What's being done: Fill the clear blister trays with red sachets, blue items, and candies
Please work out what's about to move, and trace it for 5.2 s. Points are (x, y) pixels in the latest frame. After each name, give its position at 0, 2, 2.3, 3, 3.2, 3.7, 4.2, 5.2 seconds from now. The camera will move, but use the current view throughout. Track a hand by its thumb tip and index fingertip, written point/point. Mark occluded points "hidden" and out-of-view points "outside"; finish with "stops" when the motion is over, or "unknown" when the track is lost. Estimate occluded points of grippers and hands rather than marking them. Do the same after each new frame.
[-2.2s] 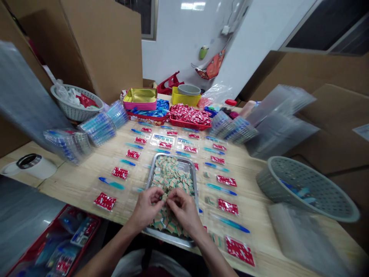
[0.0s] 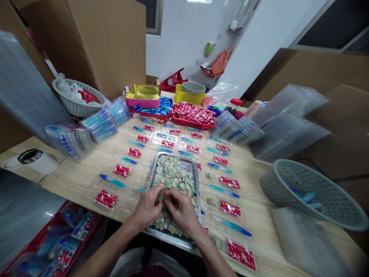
small stack of green-and-tan candies: (162, 198) (210, 156) stops
right hand: (167, 200)/(163, 199) (209, 154)/(210, 156) (214, 155)/(210, 157) (167, 179)/(169, 181) (170, 180)/(168, 182) (167, 178)/(161, 181) (174, 181)/(173, 180) (164, 191)/(162, 191)

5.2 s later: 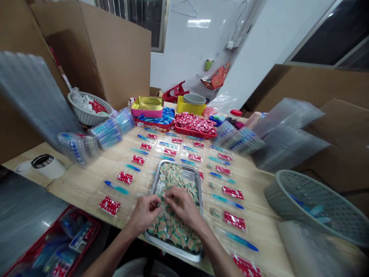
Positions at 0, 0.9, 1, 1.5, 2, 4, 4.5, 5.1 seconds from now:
small stack of green-and-tan candies: (163, 199) (161, 206) (161, 208) (161, 208) (161, 209) (215, 152) stops
left hand: (159, 209)/(163, 207) (156, 215)/(161, 213) stops
right hand: (166, 199)/(165, 199) (167, 206)/(163, 208) (167, 209)/(162, 211) (168, 216)/(160, 209) (166, 214)/(160, 210) (213, 151)/(215, 150) (213, 150)/(215, 151) (212, 165)/(211, 171)

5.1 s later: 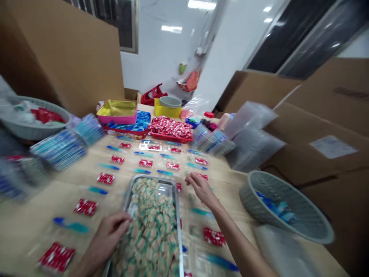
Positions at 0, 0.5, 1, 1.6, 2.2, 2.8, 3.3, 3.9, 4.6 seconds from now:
small stack of green-and-tan candies: hidden hidden hidden hidden hidden hidden (130, 236) (127, 245) (127, 245)
left hand: (130, 223)/(133, 226) (134, 226)/(144, 221) (134, 219)/(137, 222) (137, 224)/(135, 225) (128, 236)/(131, 233) (127, 241)/(130, 240) (126, 240)/(130, 237) (121, 255)/(130, 246) (122, 255)/(129, 249)
right hand: (186, 177)/(186, 185) (150, 221)/(147, 216) (153, 213)/(146, 214) (152, 216)/(148, 220) (150, 216)/(145, 220) (155, 219)/(147, 223) (138, 244)/(130, 248) (136, 249)/(130, 245) (137, 248)/(132, 248)

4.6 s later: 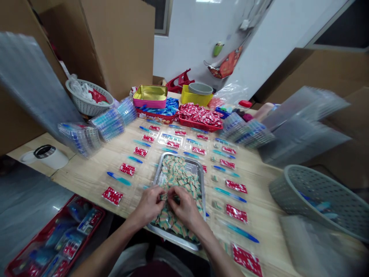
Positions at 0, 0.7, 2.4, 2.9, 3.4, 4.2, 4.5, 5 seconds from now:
small stack of green-and-tan candies: (164, 196) (164, 197) (198, 130) (193, 133) stops
right hand: (172, 200)/(168, 199) (170, 197)/(168, 200) (195, 127)/(196, 128) (193, 134)/(194, 132) (192, 133)/(195, 134) (180, 170)/(178, 169) (180, 172)/(181, 174) (177, 191)/(174, 180)

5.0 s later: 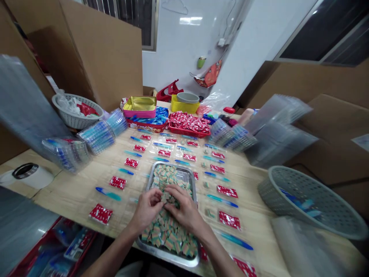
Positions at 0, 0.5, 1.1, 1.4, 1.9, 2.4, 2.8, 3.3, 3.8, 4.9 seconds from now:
small stack of green-and-tan candies: (163, 199) (161, 210) (161, 210) (161, 211) (161, 212) (161, 210) (161, 211) (164, 219) (162, 214) (162, 214)
left hand: (163, 203)/(164, 197) (162, 205)/(159, 207) (162, 208)/(160, 210) (161, 208)/(160, 211) (159, 204)/(158, 207) (160, 207)/(160, 209) (160, 206)/(159, 208) (161, 219)/(163, 216) (157, 219)/(164, 214) (158, 221)/(164, 216)
right hand: (167, 203)/(163, 192) (165, 214)/(165, 216) (165, 215)/(164, 220) (167, 216)/(166, 220) (166, 218)/(167, 224) (164, 218)/(160, 217) (164, 221)/(165, 223) (168, 220)/(164, 218) (168, 220)/(165, 221) (165, 215)/(164, 218)

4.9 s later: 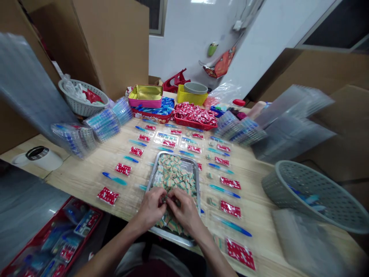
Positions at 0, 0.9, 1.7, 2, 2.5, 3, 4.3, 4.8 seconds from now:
small stack of green-and-tan candies: (165, 199) (166, 191) (169, 191) (169, 189) (184, 150) (184, 139) (182, 143) (182, 143)
left hand: (162, 204)/(167, 200) (166, 197)/(165, 187) (167, 198)/(168, 192) (169, 196)/(167, 192) (169, 183)/(164, 181) (161, 174)/(158, 179) (162, 180)/(168, 178) (161, 179)/(167, 178)
right hand: (169, 200)/(168, 202) (168, 197)/(167, 191) (171, 196)/(168, 194) (170, 195)/(169, 192) (183, 154)/(183, 154) (181, 143)/(183, 143) (172, 179)/(173, 179) (174, 183)/(172, 183)

